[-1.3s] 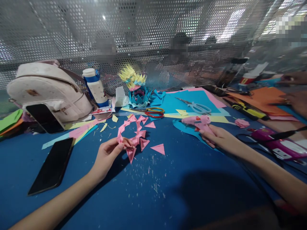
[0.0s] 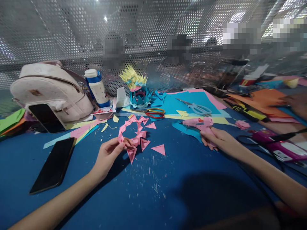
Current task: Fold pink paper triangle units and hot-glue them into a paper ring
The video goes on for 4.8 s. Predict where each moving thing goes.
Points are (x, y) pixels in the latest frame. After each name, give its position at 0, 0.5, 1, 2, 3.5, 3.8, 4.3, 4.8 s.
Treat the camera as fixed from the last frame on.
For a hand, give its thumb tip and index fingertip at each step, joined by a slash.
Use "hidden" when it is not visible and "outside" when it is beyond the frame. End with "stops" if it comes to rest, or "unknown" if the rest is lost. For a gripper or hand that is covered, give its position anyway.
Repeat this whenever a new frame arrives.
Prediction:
pink hot glue gun: (201, 124) (202, 124) (204, 121) (207, 122) (214, 132) (216, 130) (217, 129) (215, 131)
pink paper ring: (131, 134) (131, 134) (131, 133) (118, 145) stops
blue paper strip: (194, 133) (194, 133) (194, 133) (194, 133) (195, 139) (192, 138) (194, 140) (194, 140)
right hand: (200, 131)/(205, 144) (200, 131)/(205, 142) (204, 126)/(204, 134) (209, 129)/(205, 139) (214, 144)/(214, 155) (216, 141)/(209, 149) (217, 139)/(219, 155) (214, 142)/(204, 146)

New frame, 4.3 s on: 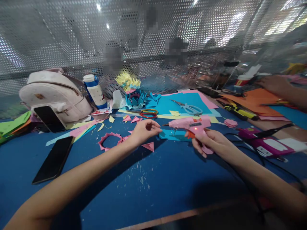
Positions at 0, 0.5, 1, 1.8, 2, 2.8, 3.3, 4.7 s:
pink hot glue gun: (194, 125) (192, 126) (190, 126) (189, 127) (189, 127) (189, 123) (188, 121) (174, 115)
left hand: (162, 130)/(160, 127) (161, 126)/(159, 128) (159, 127)/(158, 129) (158, 127)/(158, 128) (159, 126)/(157, 127) (156, 124)/(155, 125) (152, 126)/(151, 126) (165, 167)/(176, 171)
right hand: (193, 133)/(197, 148) (189, 135)/(185, 141) (188, 135)/(183, 141) (187, 136)/(183, 141) (186, 136)/(184, 144) (186, 132)/(192, 149) (184, 130)/(190, 146) (171, 120)/(176, 125)

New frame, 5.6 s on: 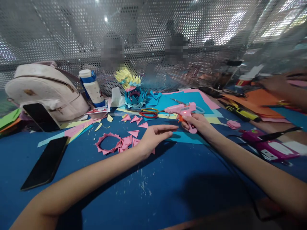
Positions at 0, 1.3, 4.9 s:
pink hot glue gun: (184, 111) (180, 116) (183, 121)
left hand: (175, 133)/(178, 127) (179, 121)/(174, 121) unknown
right hand: (181, 116)/(186, 127) (176, 123)/(184, 133) (183, 127)/(188, 133)

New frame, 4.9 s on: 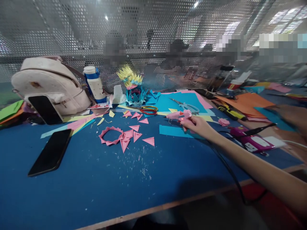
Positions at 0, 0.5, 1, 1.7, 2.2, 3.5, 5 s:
pink hot glue gun: (181, 116) (180, 115) (171, 111) (168, 112) (170, 112) (154, 117) (162, 131)
folded pink paper triangle: hidden hidden hidden hidden (129, 134) (137, 137) (134, 132)
right hand: (181, 122)/(185, 128) (178, 122)/(181, 126) (169, 113)/(167, 121) (166, 114)/(164, 122) (169, 114)/(166, 123) (143, 136)/(149, 130) (155, 138)/(158, 138)

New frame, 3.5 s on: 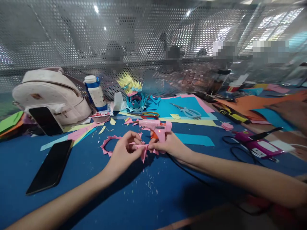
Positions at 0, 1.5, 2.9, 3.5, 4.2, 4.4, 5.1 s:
pink hot glue gun: (157, 127) (166, 140) (162, 139) (162, 140) (160, 141) (161, 142) (162, 145)
folded pink paper triangle: (141, 149) (136, 142) (137, 144) (137, 144) (138, 145) (137, 145) (136, 143)
left hand: (146, 145)/(141, 142) (138, 141)/(136, 158) (139, 142)/(137, 159) (139, 143)/(138, 160) (140, 143)/(139, 160) (139, 142)/(139, 159) (135, 140)/(135, 157)
right hand: (146, 148)/(152, 140) (159, 148)/(162, 148) (160, 143)/(161, 151) (159, 143)/(165, 153) (158, 145)/(164, 153) (157, 145)/(159, 151) (158, 148)/(161, 152)

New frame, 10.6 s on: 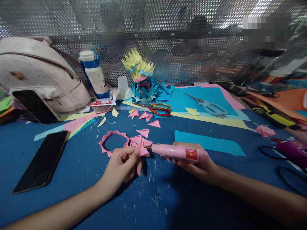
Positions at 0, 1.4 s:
right hand: (177, 162)/(176, 163) (175, 156)/(177, 161)

